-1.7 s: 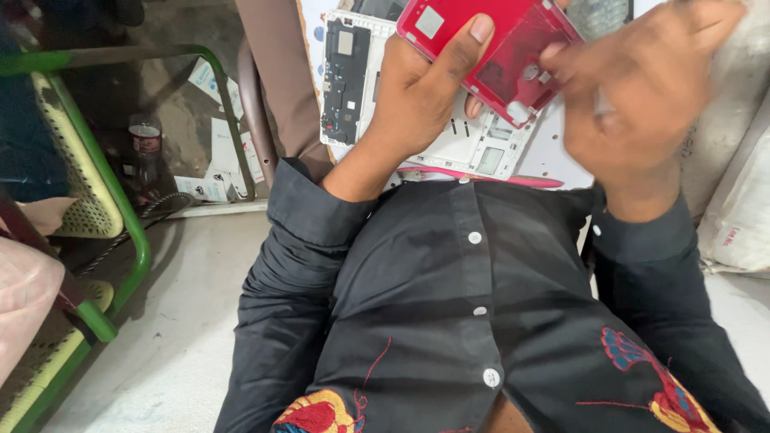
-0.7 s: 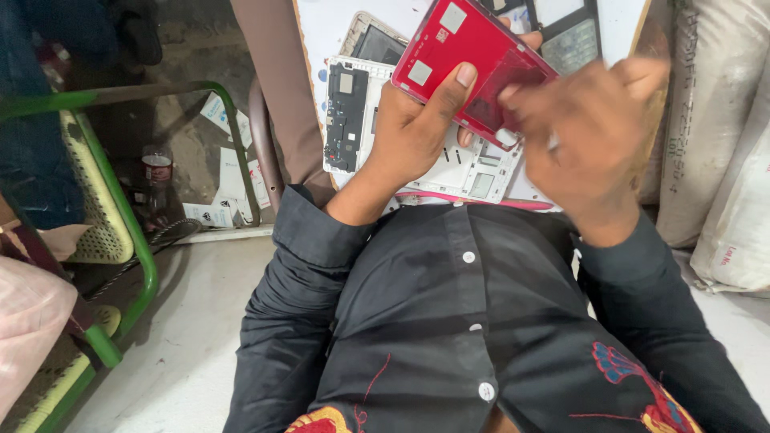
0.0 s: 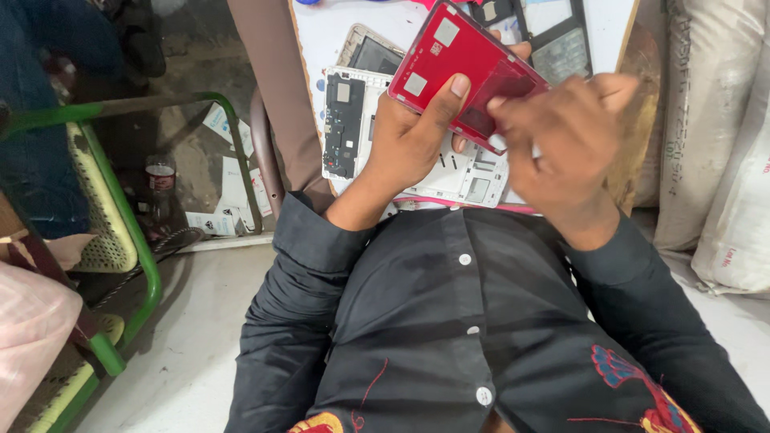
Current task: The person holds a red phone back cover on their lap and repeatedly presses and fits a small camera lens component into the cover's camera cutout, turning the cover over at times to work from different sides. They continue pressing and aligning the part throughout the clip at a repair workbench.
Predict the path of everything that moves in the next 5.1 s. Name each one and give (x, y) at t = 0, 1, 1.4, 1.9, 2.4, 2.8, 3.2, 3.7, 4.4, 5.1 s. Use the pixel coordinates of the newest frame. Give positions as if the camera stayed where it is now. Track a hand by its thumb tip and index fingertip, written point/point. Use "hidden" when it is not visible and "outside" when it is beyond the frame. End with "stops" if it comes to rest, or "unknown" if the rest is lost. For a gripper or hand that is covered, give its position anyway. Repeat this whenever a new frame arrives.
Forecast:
red phone back cover: (472, 78) (473, 77) (473, 79) (474, 78) (474, 78) (468, 74) (469, 72) (468, 66) (470, 62) (474, 70)
left hand: (463, 80)/(489, 59) (466, 82)/(486, 75) (470, 84)/(488, 78) (468, 85)/(489, 91) (466, 81)/(486, 94) (460, 77)/(481, 76) (461, 69)/(484, 47) (455, 65)/(480, 29) (455, 63)/(481, 33) (463, 69)/(492, 59)
right hand: (536, 108)/(514, 100) (529, 84)/(520, 74) (539, 92)/(520, 85) (538, 111)/(512, 107) (531, 124)/(508, 122) (549, 104)/(527, 99) (540, 96)/(522, 97) (551, 88)/(539, 85) (533, 98)/(523, 94) (520, 107)/(500, 112)

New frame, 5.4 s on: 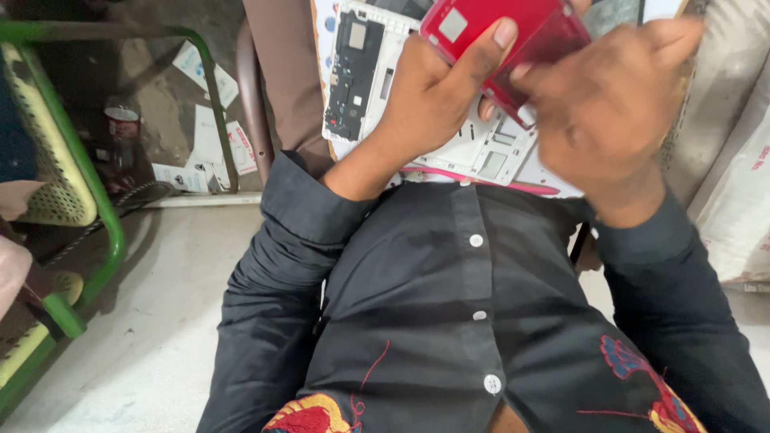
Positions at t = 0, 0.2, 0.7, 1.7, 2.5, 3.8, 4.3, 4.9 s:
red phone back cover: (510, 31) (509, 44) (518, 77) (514, 48) (511, 41) (512, 38) (508, 27) (506, 21)
left hand: (504, 32)/(515, 68) (508, 37)/(506, 79) (510, 62)/(504, 110) (512, 42)/(512, 83) (510, 40)/(521, 67) (511, 32)/(528, 53) (509, 26)/(533, 33) (510, 14)/(526, 26)
right hand: (545, 86)/(524, 93) (554, 96)/(532, 96) (533, 111)/(511, 121) (555, 95)/(531, 91) (553, 95)/(528, 88) (555, 82)/(530, 83) (545, 67)/(530, 68) (524, 77)/(507, 77)

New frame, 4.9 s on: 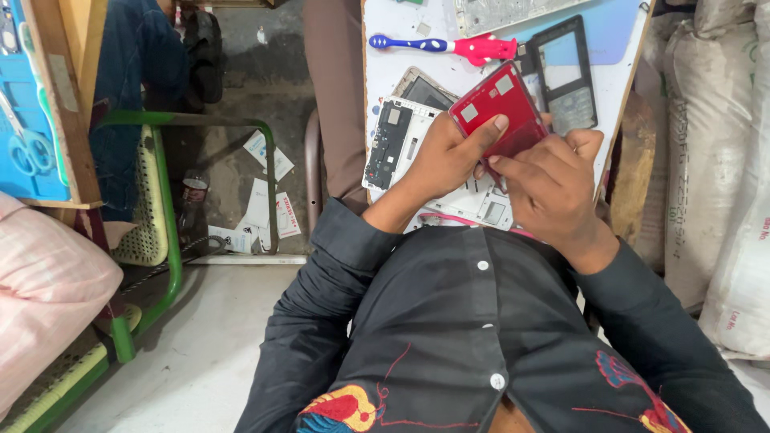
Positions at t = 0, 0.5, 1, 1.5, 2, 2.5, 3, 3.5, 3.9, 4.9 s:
red phone back cover: (502, 121) (498, 107) (501, 102) stops
left hand: (503, 117)/(517, 125) (496, 100)/(508, 103) (496, 89)/(503, 102) (501, 86)/(508, 98) (499, 90)/(519, 75) (501, 88)/(523, 61) (503, 90)/(525, 64) (500, 93)/(524, 66) (502, 89)/(525, 65) (499, 87)/(524, 59)
right hand: (518, 159)/(504, 158) (521, 144)/(508, 140) (524, 130)/(513, 121) (526, 128)/(516, 116) (525, 129)/(520, 120) (535, 132)/(528, 120) (536, 131)/(529, 122) (533, 136)/(525, 126) (528, 133)/(517, 121) (531, 128)/(535, 121)

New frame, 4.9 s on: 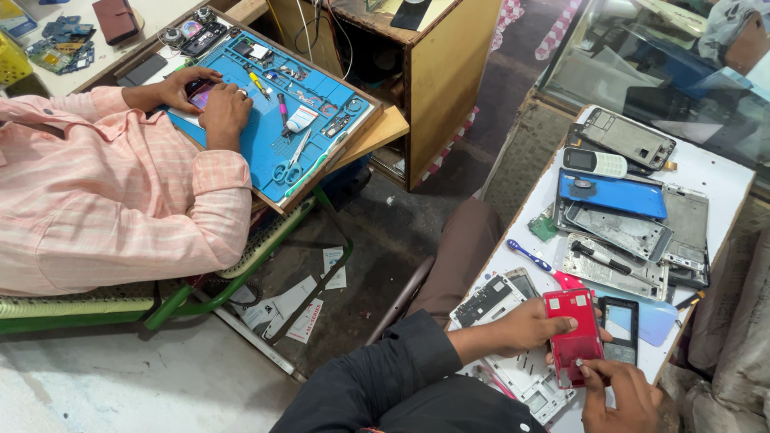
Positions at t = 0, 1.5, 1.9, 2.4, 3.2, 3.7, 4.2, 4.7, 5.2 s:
red phone back cover: (574, 337) (574, 338) (573, 339) (572, 340) (572, 339) (571, 350) (568, 356) stops
left hand: (575, 321)/(596, 316) (575, 326)/(593, 321) (576, 326)/(595, 321) (576, 326)/(594, 321) (571, 326)/(589, 323) (576, 339)/(589, 346) (569, 348)/(588, 344) stops
right hand: (582, 369)/(587, 364) (566, 369)/(567, 356) (571, 373)/(568, 359) (574, 373)/(573, 358) (579, 374)/(578, 360) (582, 385)/(581, 379) (583, 400)/(576, 396) (575, 398)/(566, 392) (583, 394)/(581, 396)

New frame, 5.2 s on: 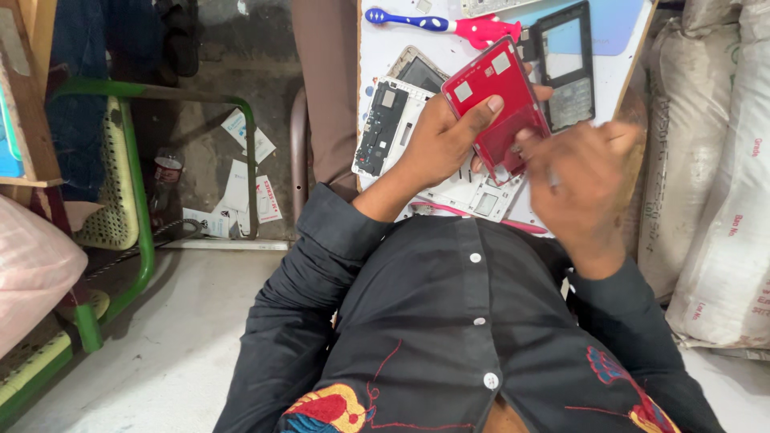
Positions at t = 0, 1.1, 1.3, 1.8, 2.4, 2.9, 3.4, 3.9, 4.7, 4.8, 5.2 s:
left hand: (498, 97)/(525, 79) (501, 98)/(526, 70) (500, 96)/(526, 72) (498, 100)/(529, 77) (499, 101)/(525, 79) (498, 104)/(526, 92) (498, 101)/(523, 77) (497, 92)/(520, 66) (493, 95)/(519, 61) (495, 89)/(522, 57) (488, 95)/(503, 88)
right hand: (528, 144)/(525, 151) (524, 143)/(523, 150) (528, 140)/(527, 148) (527, 131)/(531, 140) (511, 143)/(505, 147) (505, 152)/(494, 153) (521, 156)/(510, 157) (523, 160)/(510, 158) (515, 162)/(511, 166) (522, 158)/(514, 156) (525, 157)/(524, 153)

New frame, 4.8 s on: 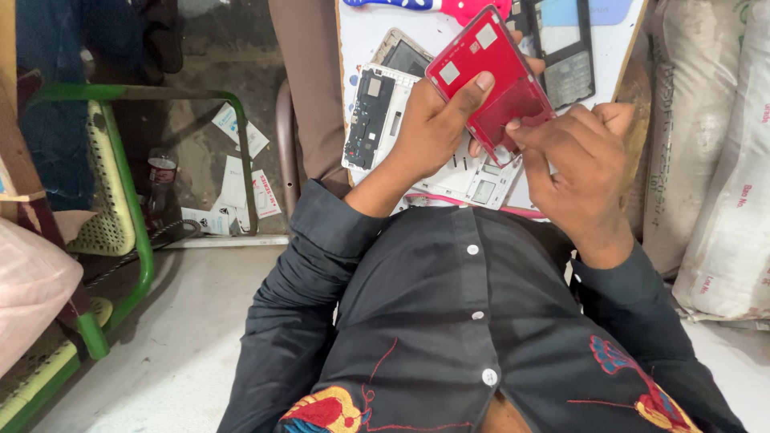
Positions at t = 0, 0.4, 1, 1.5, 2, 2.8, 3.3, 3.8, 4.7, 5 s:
red phone back cover: (492, 85) (486, 83) (485, 47) (487, 47) (486, 54) (496, 57) (495, 87) (495, 84) stops
left hand: (486, 72)/(513, 36) (480, 77)/(496, 68) (474, 30)/outside (478, 29)/outside (477, 30)/outside (494, 56)/(499, 42) (495, 77)/(515, 40) (493, 78)/(511, 39) (488, 71)/(513, 60) (485, 71)/(504, 49)
right hand: (519, 142)/(509, 142) (521, 141)/(520, 137) (514, 72)/(509, 65) (513, 72)/(510, 61) (513, 91)/(512, 79) (520, 120)/(529, 129) (525, 136)/(525, 132) (517, 143)/(511, 140) (520, 137)/(514, 131) (522, 131)/(521, 126)

